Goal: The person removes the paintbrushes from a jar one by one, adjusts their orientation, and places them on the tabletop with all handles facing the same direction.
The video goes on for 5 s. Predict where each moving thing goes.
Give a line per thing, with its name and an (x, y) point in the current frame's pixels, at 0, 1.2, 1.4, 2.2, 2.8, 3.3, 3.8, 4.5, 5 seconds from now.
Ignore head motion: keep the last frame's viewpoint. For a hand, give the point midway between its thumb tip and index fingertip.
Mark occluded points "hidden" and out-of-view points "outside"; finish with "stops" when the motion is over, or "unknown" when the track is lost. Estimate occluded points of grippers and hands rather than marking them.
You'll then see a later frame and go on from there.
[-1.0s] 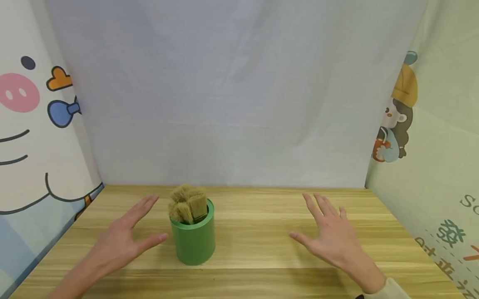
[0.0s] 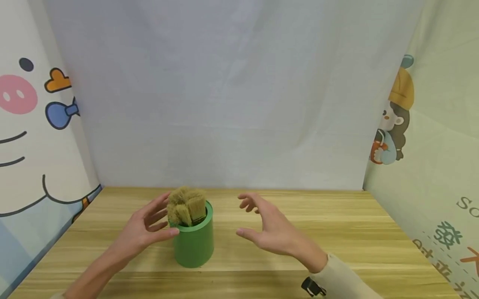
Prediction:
left hand: (175, 204) (178, 206) (177, 206) (176, 206) (179, 206) (179, 206) (179, 205) (183, 199) (183, 198)
right hand: (234, 210) (201, 203) (200, 203) (196, 201) (197, 192) stops

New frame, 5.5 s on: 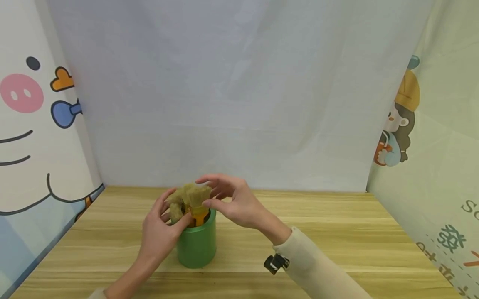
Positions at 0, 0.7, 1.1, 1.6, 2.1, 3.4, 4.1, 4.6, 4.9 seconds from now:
yellow-handled paintbrush: (199, 209) (214, 187) (233, 193) (243, 220) (243, 232) (235, 239) stops
left hand: (187, 196) (184, 201) (182, 206) stops
right hand: (200, 191) (221, 159) (236, 162) (242, 188) (241, 202) (234, 212) stops

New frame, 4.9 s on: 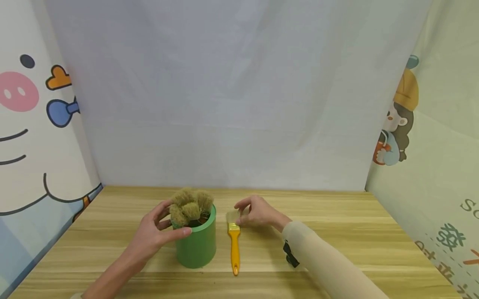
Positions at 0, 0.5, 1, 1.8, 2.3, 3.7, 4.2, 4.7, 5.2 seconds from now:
yellow-handled paintbrush: (205, 203) (205, 203) (205, 203) (205, 204) (204, 201) (210, 186) (224, 174) (239, 198) (254, 217)
right hand: (233, 212) (238, 198) (233, 204) (203, 201) (202, 196) (214, 161) (230, 148) (241, 170) (252, 187)

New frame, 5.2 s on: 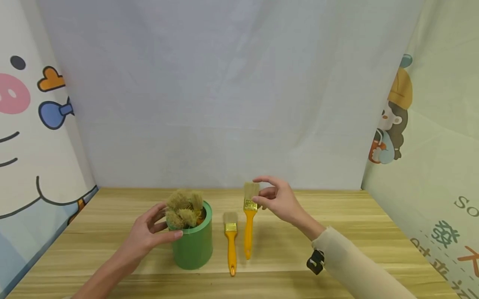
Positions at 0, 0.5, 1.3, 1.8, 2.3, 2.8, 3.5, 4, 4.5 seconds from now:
yellow-handled paintbrush: (250, 218) (254, 232) (251, 239) stops
right hand: (248, 188) (251, 201) (248, 209) (247, 211) (247, 212) (247, 212) (248, 213) (249, 210) (245, 205)

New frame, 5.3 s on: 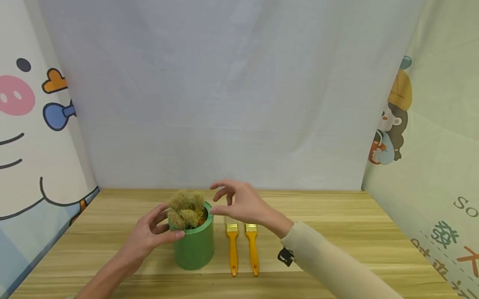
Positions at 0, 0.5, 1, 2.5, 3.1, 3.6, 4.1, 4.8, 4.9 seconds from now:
right hand: (209, 198) (197, 198) (196, 199) (196, 192) (197, 194) (197, 195) (197, 195) (199, 193) (199, 190)

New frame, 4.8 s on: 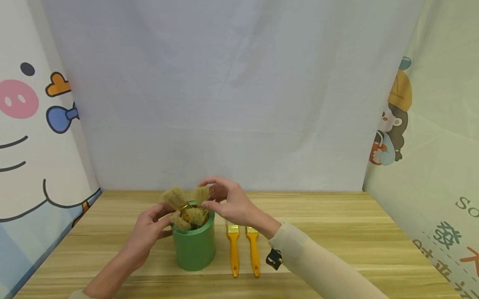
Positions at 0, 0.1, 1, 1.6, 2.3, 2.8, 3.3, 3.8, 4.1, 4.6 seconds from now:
narrow yellow-handled paintbrush: (202, 200) (202, 199) (215, 180) (242, 191) (268, 218) (277, 230) (277, 238) (275, 240) (275, 241) (271, 242)
right hand: (199, 194) (200, 191) (219, 154) (244, 164) (264, 189) (270, 202) (271, 211) (269, 213) (269, 214) (264, 215)

